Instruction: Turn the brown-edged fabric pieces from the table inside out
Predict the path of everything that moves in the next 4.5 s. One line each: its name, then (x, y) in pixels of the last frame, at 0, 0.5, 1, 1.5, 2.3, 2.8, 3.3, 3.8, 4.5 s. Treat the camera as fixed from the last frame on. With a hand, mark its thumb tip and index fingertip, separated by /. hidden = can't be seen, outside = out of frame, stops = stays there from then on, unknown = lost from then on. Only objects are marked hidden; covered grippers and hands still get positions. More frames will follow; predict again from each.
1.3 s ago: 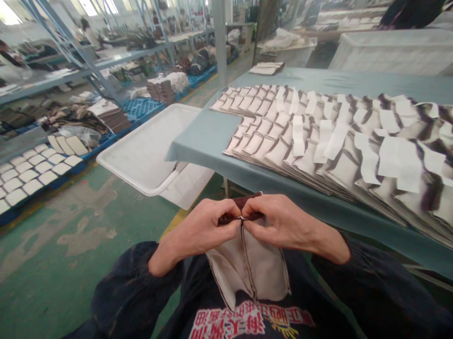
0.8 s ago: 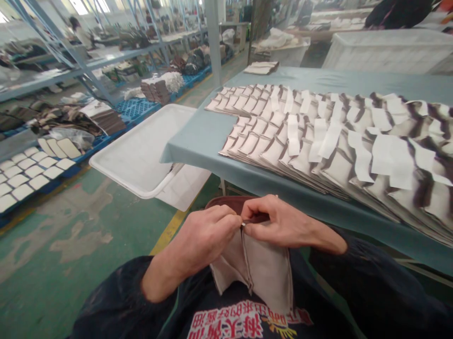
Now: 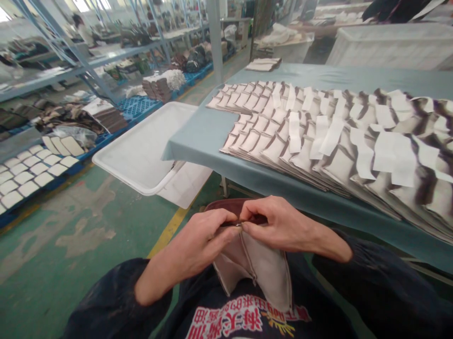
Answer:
cream fabric pouch with brown edging: (251, 256) (248, 251) (238, 250) (229, 255) (242, 257) (243, 256) (242, 253) (243, 253) (249, 257)
left hand: (235, 228)/(238, 229) (232, 245)/(218, 253) (210, 230)/(200, 243) (218, 253)/(198, 245) (241, 238)/(240, 233) (236, 226)/(240, 229) (231, 215)/(230, 224) (229, 224)/(233, 231) (232, 221)/(233, 227)
right hand: (246, 224)/(248, 230) (253, 238)/(257, 230) (249, 237)/(257, 230) (247, 226)/(257, 226) (243, 234)/(248, 237) (245, 227)/(249, 232) (243, 221)/(245, 225) (239, 224)/(248, 228) (238, 223)/(245, 229)

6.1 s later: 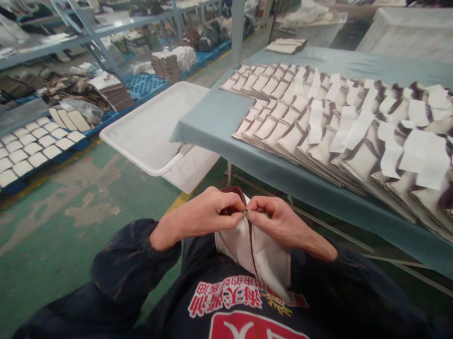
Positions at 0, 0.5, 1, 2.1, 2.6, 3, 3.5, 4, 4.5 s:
cream fabric pouch with brown edging: (252, 246) (253, 244) (254, 240) stops
left hand: (235, 215)/(240, 220) (241, 213)/(237, 217) (248, 211)/(242, 218) (250, 206)/(244, 219) (256, 215)/(247, 220) (248, 214)/(249, 216) (251, 211)/(249, 216) (249, 211)/(251, 216) (243, 213)/(247, 216)
right hand: (244, 216)/(250, 222) (246, 214)/(252, 222) (248, 210)/(259, 220) (256, 211)/(258, 218) (255, 211)/(257, 218) (257, 210)/(256, 214) (259, 212)/(259, 217) (255, 213)/(255, 218) (255, 214)/(254, 218)

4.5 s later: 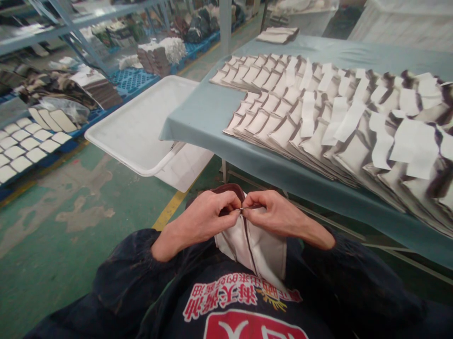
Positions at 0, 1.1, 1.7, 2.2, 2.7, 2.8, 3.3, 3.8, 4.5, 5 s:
cream fabric pouch with brown edging: (250, 240) (251, 244) (253, 243) (256, 245) (253, 246) (253, 245) (257, 243) (261, 242) (265, 247) (258, 240)
left hand: (235, 213)/(239, 216) (234, 220)/(239, 219) (232, 221)/(243, 220) (240, 227)/(243, 224) (243, 220)/(236, 226) (244, 217)/(235, 223) (246, 214)/(248, 217) (258, 218)/(241, 228) (258, 231)/(242, 245) (251, 228)/(233, 246)
right hand: (247, 213)/(246, 217) (254, 220)/(249, 223) (242, 216)/(247, 226) (246, 226)/(254, 231) (253, 224)/(255, 228) (253, 221)/(256, 227) (258, 219)/(258, 222) (263, 218)/(262, 224) (265, 227)/(264, 233) (256, 221)/(264, 224)

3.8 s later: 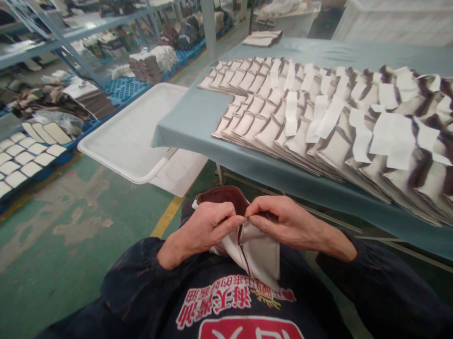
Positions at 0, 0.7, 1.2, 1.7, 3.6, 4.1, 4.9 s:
cream fabric pouch with brown edging: (227, 116) (227, 116) (227, 116) (227, 116) (226, 110) (222, 105) (206, 156)
left hand: (244, 219)/(229, 230) (243, 232)/(228, 247) (236, 230)/(218, 249) (222, 238)/(214, 252) (216, 127)/(212, 128) (204, 105)/(201, 109) (184, 170)/(186, 171)
right hand: (249, 219)/(249, 225) (250, 227)/(250, 234) (241, 222)/(251, 224) (238, 226)/(246, 230) unknown

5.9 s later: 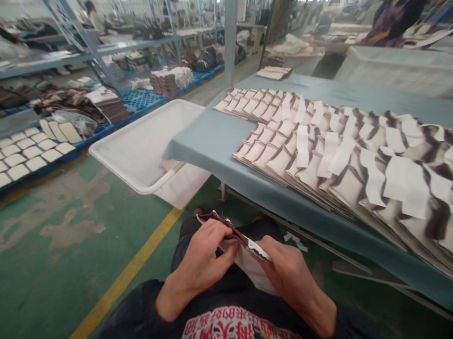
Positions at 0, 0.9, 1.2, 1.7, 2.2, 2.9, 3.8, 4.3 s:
cream fabric pouch with brown edging: (244, 251) (247, 264) (249, 265) (248, 267) (245, 264) (248, 260) (245, 269) (241, 266)
left hand: (231, 243)/(235, 243) (243, 259)/(246, 262) (245, 257)/(248, 265) (245, 256)/(248, 265) (243, 255)/(246, 262) (245, 255)/(250, 260) (248, 250)/(243, 259) (241, 254)/(242, 258)
right hand: (255, 252)/(253, 257) (243, 258)/(253, 260) (245, 255)/(255, 261) (252, 256)/(252, 257) (250, 253)/(250, 255) (248, 249)/(252, 252) (245, 251)/(245, 244) (242, 256)/(243, 257)

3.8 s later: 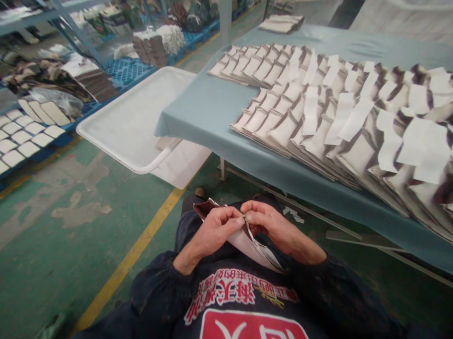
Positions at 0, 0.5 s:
right hand: (244, 220)/(244, 215) (241, 226)/(242, 227)

